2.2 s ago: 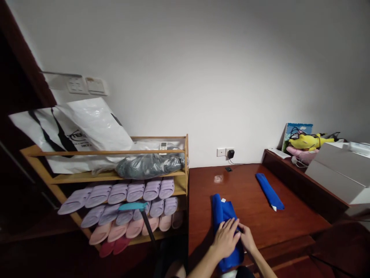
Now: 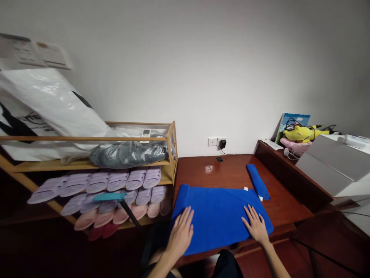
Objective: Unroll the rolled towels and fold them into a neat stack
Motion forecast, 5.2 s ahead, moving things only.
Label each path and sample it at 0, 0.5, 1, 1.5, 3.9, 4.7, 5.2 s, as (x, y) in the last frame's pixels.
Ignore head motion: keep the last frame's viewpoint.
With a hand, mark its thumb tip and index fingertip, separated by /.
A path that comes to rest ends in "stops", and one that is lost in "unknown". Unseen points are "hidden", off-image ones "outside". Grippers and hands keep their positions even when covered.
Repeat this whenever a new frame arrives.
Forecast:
blue towel: (219, 218) (216, 218) (219, 217) (219, 218) (223, 212) stops
left hand: (189, 225)/(194, 210) (166, 223)/(169, 210) (196, 224)/(195, 210) (195, 223)/(195, 209) (175, 196)/(175, 187) (187, 209)/(189, 197) (189, 205)/(190, 194)
right hand: (243, 219)/(245, 207) (247, 218)/(249, 206) (250, 212)/(251, 206) (255, 196)/(258, 193) (239, 217)/(239, 206) unknown

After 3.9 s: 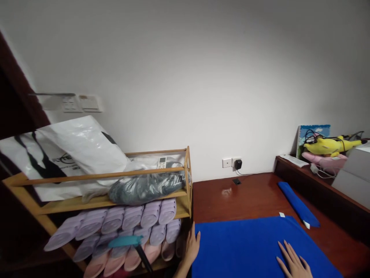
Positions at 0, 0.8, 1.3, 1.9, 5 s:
blue towel: (254, 252) (251, 249) (250, 240) (257, 253) (254, 230)
left hand: (196, 232)/(195, 220) (213, 251)/(213, 234) (215, 245)/(213, 230) (217, 268)/(218, 248) unknown

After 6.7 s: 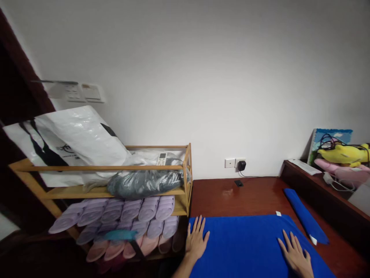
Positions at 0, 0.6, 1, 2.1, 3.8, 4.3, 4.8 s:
blue towel: (251, 253) (251, 253) (251, 253) (251, 253) (251, 253) (245, 255) (242, 263)
left hand: (208, 232)/(205, 218) (208, 230)/(205, 217) (208, 230)/(205, 216) (212, 261)/(213, 241) (222, 233)/(224, 232) (241, 216)/(237, 211) (237, 204)/(235, 203)
right hand: (281, 242)/(284, 231) (274, 222)/(276, 213) (276, 223)/(281, 216) (307, 276)/(304, 260) unknown

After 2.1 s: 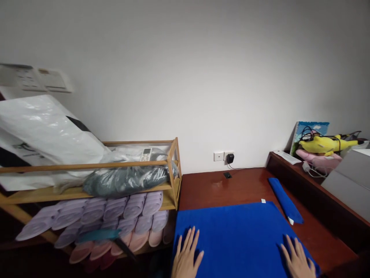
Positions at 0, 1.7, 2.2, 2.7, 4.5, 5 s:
blue towel: (240, 244) (240, 244) (229, 242) (224, 249) outside outside
left hand: (198, 251)/(199, 232) (208, 223)/(210, 223) (228, 206)/(225, 202) (223, 196)/(222, 195) outside (161, 250)/(157, 252)

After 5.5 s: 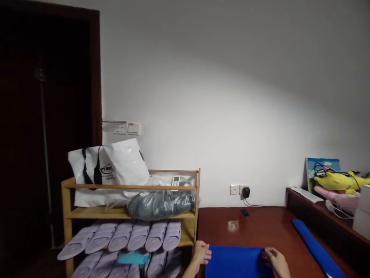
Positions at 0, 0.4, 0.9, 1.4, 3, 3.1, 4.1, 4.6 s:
blue towel: (238, 264) outside outside outside outside stops
left hand: (213, 239)/(211, 246) outside/(222, 259) (223, 269)/(222, 251) unknown
right hand: (264, 246)/(263, 250) outside/(250, 267) (250, 275)/(251, 259) outside outside outside (248, 269)/(254, 254) (232, 264)/(235, 250)

